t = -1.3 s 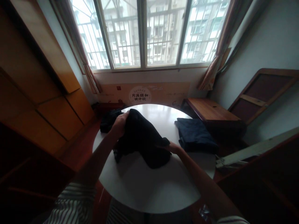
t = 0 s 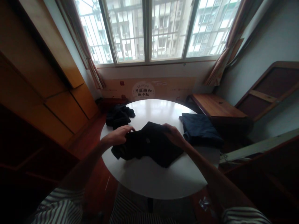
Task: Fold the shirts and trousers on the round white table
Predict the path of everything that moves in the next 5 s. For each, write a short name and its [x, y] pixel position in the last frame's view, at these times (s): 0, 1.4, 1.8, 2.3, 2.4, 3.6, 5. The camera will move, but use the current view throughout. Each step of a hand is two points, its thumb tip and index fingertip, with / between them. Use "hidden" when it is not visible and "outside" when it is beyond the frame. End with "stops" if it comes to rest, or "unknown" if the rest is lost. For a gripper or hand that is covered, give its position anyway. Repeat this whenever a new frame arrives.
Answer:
black polo shirt with striped sleeve: [149, 143] [160, 136] [165, 138] [161, 125] [161, 123] [151, 138] [147, 147]
left hand: [125, 138]/[135, 133] [140, 120]/[140, 119] [131, 129]/[134, 126] unknown

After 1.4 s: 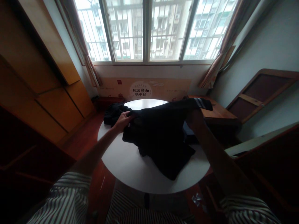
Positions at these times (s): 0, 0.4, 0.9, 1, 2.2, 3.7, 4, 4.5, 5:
black polo shirt with striped sleeve: [159, 134] [163, 136] [159, 124] [159, 122] [150, 136] [145, 146] [145, 143] [144, 151] [145, 143]
left hand: [139, 118]/[139, 118] [131, 127]/[133, 125] unknown

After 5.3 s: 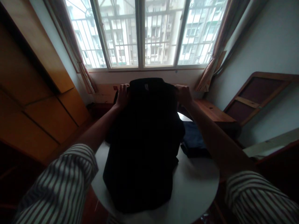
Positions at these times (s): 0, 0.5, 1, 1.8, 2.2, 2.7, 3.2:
black polo shirt with striped sleeve: [144, 143] [148, 140] [148, 141] [145, 143] [150, 150] [149, 152] [151, 149]
left hand: [131, 92]/[130, 89] [137, 179]/[141, 163] [126, 165]/[129, 164] [105, 157]/[110, 154] [98, 181]/[103, 182] [118, 136]/[118, 136] [123, 117]/[121, 116]
right hand: [172, 93]/[172, 94] [171, 179]/[166, 165] [144, 181]/[144, 166] [191, 156]/[181, 146] [220, 184]/[198, 176] [151, 172]/[148, 169] [112, 198]/[112, 182]

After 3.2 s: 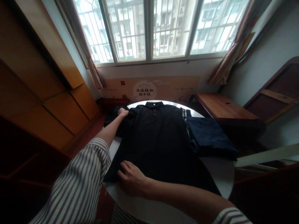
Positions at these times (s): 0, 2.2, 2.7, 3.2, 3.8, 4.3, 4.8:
black polo shirt with striped sleeve: [156, 144] hidden [156, 151] [156, 148] [156, 144] stops
left hand: [129, 112]/[127, 111] [158, 150]/[160, 141] [159, 150]/[161, 141] [159, 151]/[161, 141] [157, 146]/[159, 140] [123, 106]/[120, 110] [132, 107]/[133, 104]

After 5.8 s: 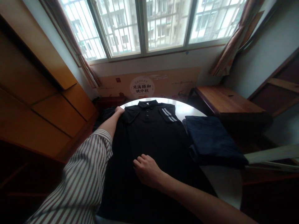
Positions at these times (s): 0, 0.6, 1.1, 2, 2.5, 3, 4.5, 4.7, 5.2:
black polo shirt with striped sleeve: [150, 149] [149, 150] [149, 150] [148, 156] [149, 154] [146, 161] [147, 160] [147, 160] [145, 164]
right hand: [136, 169]/[135, 167] [134, 174]/[132, 162] [171, 221]/[158, 205] outside/[208, 200] unknown

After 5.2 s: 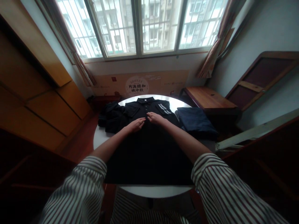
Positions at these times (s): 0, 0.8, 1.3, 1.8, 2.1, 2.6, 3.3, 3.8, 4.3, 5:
left hand: [144, 124]/[146, 121] [142, 128]/[143, 121] [140, 126]/[143, 121] [140, 125]/[144, 121] [139, 124]/[144, 122] [139, 124]/[144, 122] [140, 126]/[143, 121] [152, 122]/[154, 118] [154, 147]/[159, 136] [141, 132]/[146, 129]
right hand: [144, 121]/[144, 117] [171, 176]/[160, 164] [145, 137]/[142, 132] [150, 160]/[139, 156] [135, 144]/[131, 135] [125, 155]/[119, 151] [135, 140]/[130, 138] [161, 169]/[154, 153] [161, 167]/[154, 154] [139, 141]/[137, 131]

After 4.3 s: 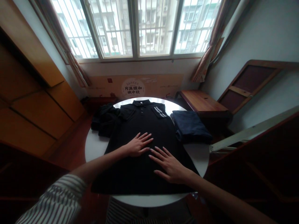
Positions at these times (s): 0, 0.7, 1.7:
left hand: [149, 150]/[155, 140] [136, 135]/[141, 133] [109, 168]/[113, 163]
right hand: [156, 172]/[149, 158] [134, 145]/[132, 134] [118, 150]/[115, 140]

